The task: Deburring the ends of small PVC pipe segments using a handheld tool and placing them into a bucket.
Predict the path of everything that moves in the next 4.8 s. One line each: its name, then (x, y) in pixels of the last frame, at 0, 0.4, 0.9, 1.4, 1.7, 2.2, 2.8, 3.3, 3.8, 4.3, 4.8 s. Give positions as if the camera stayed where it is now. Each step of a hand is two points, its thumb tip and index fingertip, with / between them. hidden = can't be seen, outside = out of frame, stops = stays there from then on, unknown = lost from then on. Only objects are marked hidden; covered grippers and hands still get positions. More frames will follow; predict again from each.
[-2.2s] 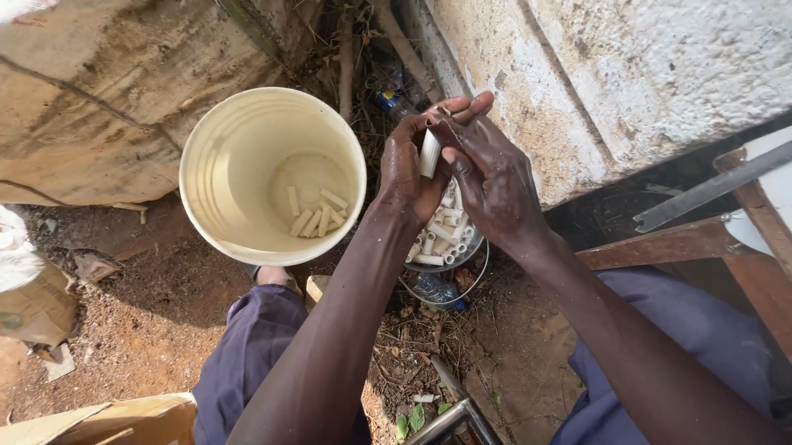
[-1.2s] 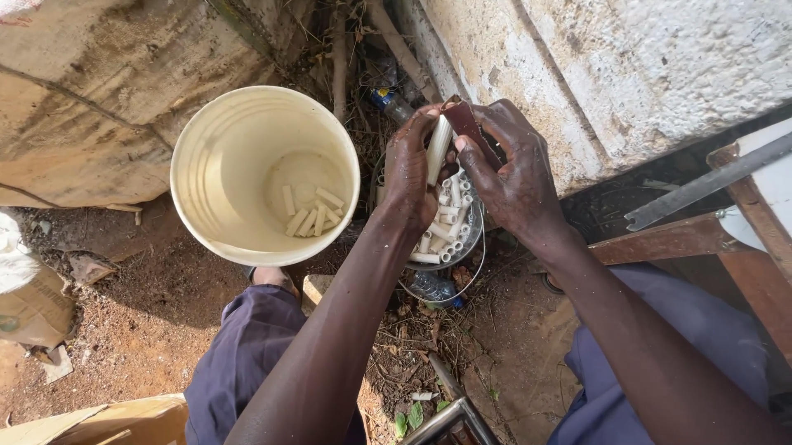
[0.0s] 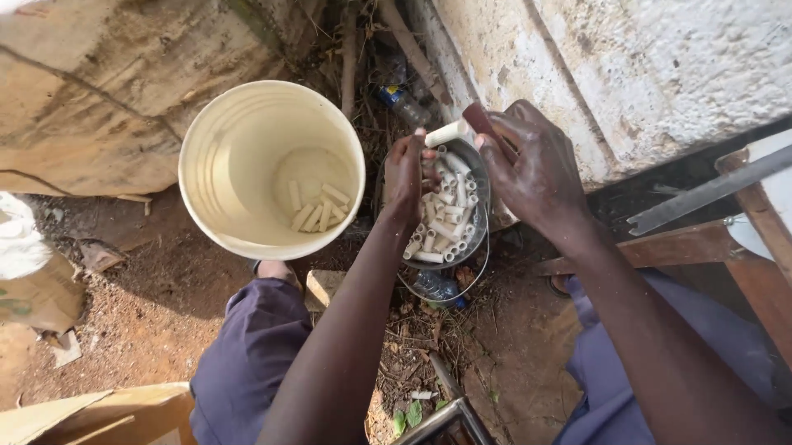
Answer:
folded maroon sandpaper: (485, 126) (506, 140) (487, 158) (487, 165) (487, 150) (482, 149) (480, 143) (489, 155) (481, 158) (446, 179) (450, 175)
short white PVC pipe segment: (445, 133) hidden hidden hidden (430, 209) (392, 177) (357, 186) (328, 193) stops
short white PVC pipe segment: hidden hidden hidden hidden hidden hidden hidden hidden hidden (444, 205) (422, 198)
left hand: (422, 134)/(429, 143) (416, 218)/(421, 215) (424, 220)/(426, 201) (438, 219)/(421, 232) (420, 225)/(420, 209) (395, 186)/(394, 173) (358, 152)/(315, 121) (438, 238)/(439, 221) (423, 226)/(426, 209) (447, 217)/(428, 219) (421, 211)/(405, 221)
right hand: (491, 139)/(481, 130) (503, 160)/(512, 135) (492, 169)/(469, 142) (486, 178)/(483, 154) (484, 167)/(474, 143) (495, 159)/(485, 146) (493, 155)/(480, 145) (499, 165)/(485, 163) (487, 179)/(498, 146) (446, 189)/(445, 178) (436, 231)/(436, 219)

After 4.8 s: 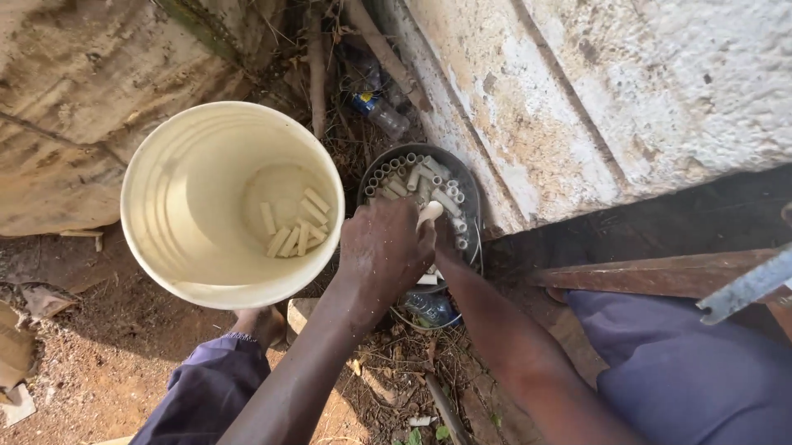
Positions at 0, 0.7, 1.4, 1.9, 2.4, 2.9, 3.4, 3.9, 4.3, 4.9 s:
folded maroon sandpaper: (455, 182) (462, 176) (432, 178) (427, 184) (457, 143) (428, 183) (500, 126) (485, 144) (474, 133) (487, 113)
short white PVC pipe segment: (428, 214) (424, 184) (427, 166) (425, 171) (430, 179) (427, 166) (452, 162) (449, 160) (441, 161) (454, 165)
left hand: (428, 230)/(409, 240) (423, 183)/(425, 172) (402, 146)/(431, 130) (417, 160)/(436, 134) (422, 149)/(442, 158) (416, 135)/(447, 131) (458, 152)/(462, 130) (471, 162)/(468, 131) (453, 164)/(447, 138) (470, 164)/(460, 139)
right hand: (436, 234)/(435, 222) (449, 185)/(443, 176) (448, 203)/(428, 186) (459, 174)/(447, 158) (451, 200)/(433, 188) (436, 218)/(418, 198) (490, 158)/(482, 150) (488, 155)/(485, 155) (473, 160)/(474, 151) (499, 130)/(480, 143)

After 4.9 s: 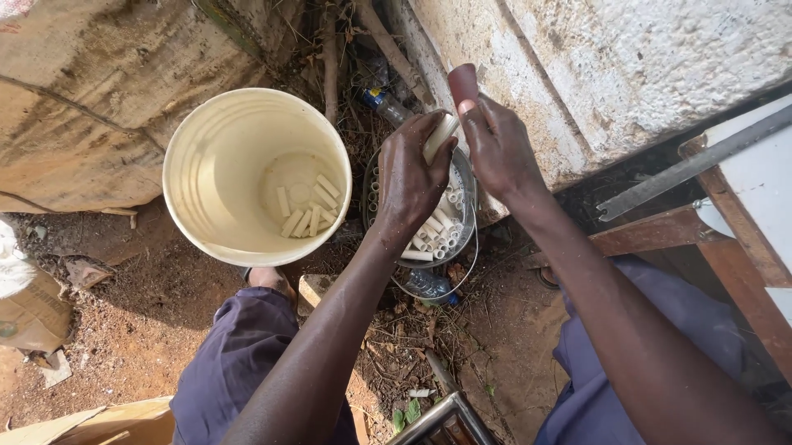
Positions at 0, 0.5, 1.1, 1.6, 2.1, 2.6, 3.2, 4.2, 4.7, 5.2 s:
folded maroon sandpaper: (464, 89) (456, 105) (464, 83) (454, 100) (456, 116) (450, 106) (474, 85) (463, 94) (460, 111) (448, 108)
short white PVC pipe segment: (439, 137) (431, 130) (438, 126) (435, 130) (420, 126) (431, 127) (431, 126) (441, 130) (431, 123) (427, 125)
left hand: (452, 136)/(444, 115) (441, 130)/(436, 108) (450, 126)/(439, 101) (442, 133)/(438, 108) (430, 131)/(423, 108) (441, 131)/(437, 108) (448, 121)/(440, 101) (449, 121)/(453, 106) (433, 113)/(439, 96) (432, 119)/(435, 101)
right hand: (473, 102)/(460, 117) (459, 124)/(467, 107) (465, 101)/(480, 73) (460, 117)/(467, 107) (463, 140)/(464, 133) (459, 125)/(455, 109) (476, 104)/(491, 76) (461, 131)/(453, 117) (475, 126)/(459, 113) (458, 126)/(452, 108)

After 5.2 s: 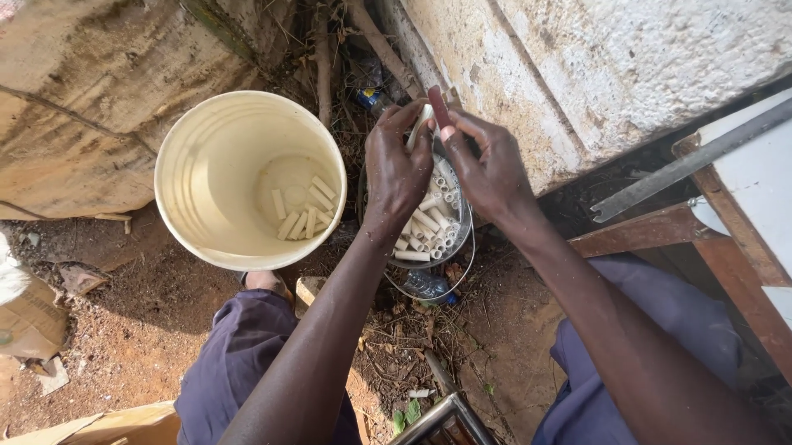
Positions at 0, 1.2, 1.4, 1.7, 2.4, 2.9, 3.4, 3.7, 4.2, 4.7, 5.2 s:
folded maroon sandpaper: (439, 109) (447, 105) (465, 103) (454, 82) (465, 103) (437, 116) (441, 94) (449, 104) (448, 88) (442, 98) (446, 96)
short white PVC pipe segment: (420, 126) (425, 125) (420, 124) (441, 124) (419, 122) (419, 121) (430, 127) (410, 124) (432, 127) (425, 129) (416, 129)
left hand: (425, 120)/(427, 102) (423, 116)/(436, 102) (409, 115)/(424, 103) (444, 110)/(468, 106) (406, 111)/(429, 98) (412, 110)/(430, 96) (425, 108)/(443, 94) (397, 112)/(421, 102) (426, 109)/(445, 111) (413, 117)/(431, 101) (403, 113)/(428, 116)
right hand: (450, 127)/(444, 109) (444, 128)/(438, 97) (472, 124)/(475, 99) (456, 99)/(462, 74) (473, 124)/(468, 101) (448, 134)/(441, 116) (443, 110)/(433, 89) (457, 126)/(449, 114) (455, 124)/(447, 94) (443, 130)/(430, 97) (445, 128)/(436, 91)

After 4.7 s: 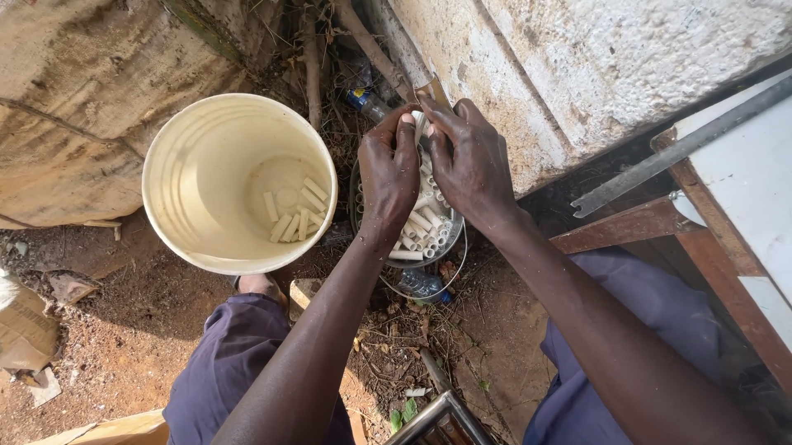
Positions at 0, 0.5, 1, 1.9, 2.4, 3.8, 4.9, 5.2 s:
folded maroon sandpaper: (432, 96) (435, 95) (429, 103) (421, 108) (430, 109) (450, 77) (423, 102) (438, 88)
short white PVC pipe segment: (416, 129) (407, 129) (411, 128) (399, 130) (408, 149) (404, 128) stops
left hand: (403, 116)/(421, 100) (393, 113)/(419, 115) (401, 110)/(423, 106) (382, 110)/(411, 122) (389, 129)/(415, 138) (391, 105)/(417, 114) (410, 121)/(438, 127) (398, 108)/(429, 107)
right hand: (433, 128)/(419, 96) (435, 127)/(425, 90) (434, 143)/(413, 110) (430, 130)/(417, 95) (433, 153)/(417, 110) (443, 122)/(434, 80) (426, 146)/(407, 108) (444, 120)/(439, 82)

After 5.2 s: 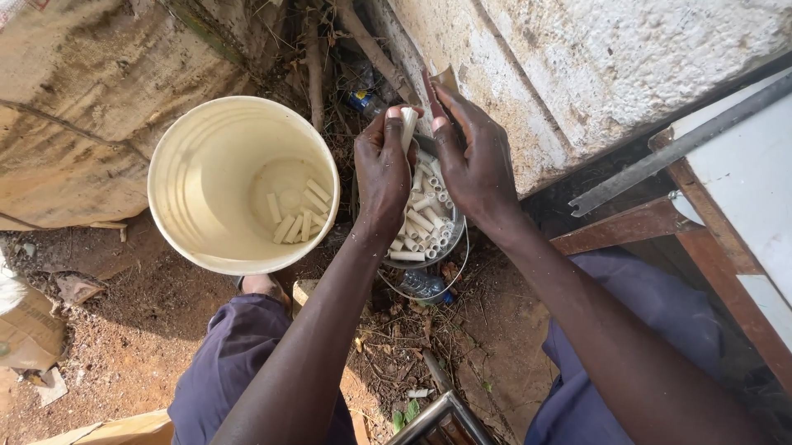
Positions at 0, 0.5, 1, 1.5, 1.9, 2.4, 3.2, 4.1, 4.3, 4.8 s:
folded maroon sandpaper: (436, 91) (433, 95) (428, 134) (411, 157) hidden hidden hidden (425, 153) (426, 150) (394, 128)
short white PVC pipe segment: (407, 130) (422, 131) (405, 142) (418, 123) (438, 200) (434, 191) (422, 168) (471, 122) (475, 126) (462, 121)
left hand: (396, 110)/(428, 110) (416, 106)/(434, 99) (402, 96)/(424, 103) (415, 123)/(420, 92) (410, 215)/(402, 217) (417, 220)/(411, 223) (438, 201)/(424, 189) (414, 150)/(419, 125) (409, 156)/(420, 130) (399, 148)/(397, 125)
right hand: (442, 122)/(437, 85) (440, 121)/(441, 94) (434, 129)/(412, 125) (411, 140)/(398, 131) (436, 205)/(433, 215) (417, 206)/(429, 215) (422, 178)/(429, 173) (451, 129)/(460, 114) (452, 126)/(463, 112) (450, 135)/(456, 111)

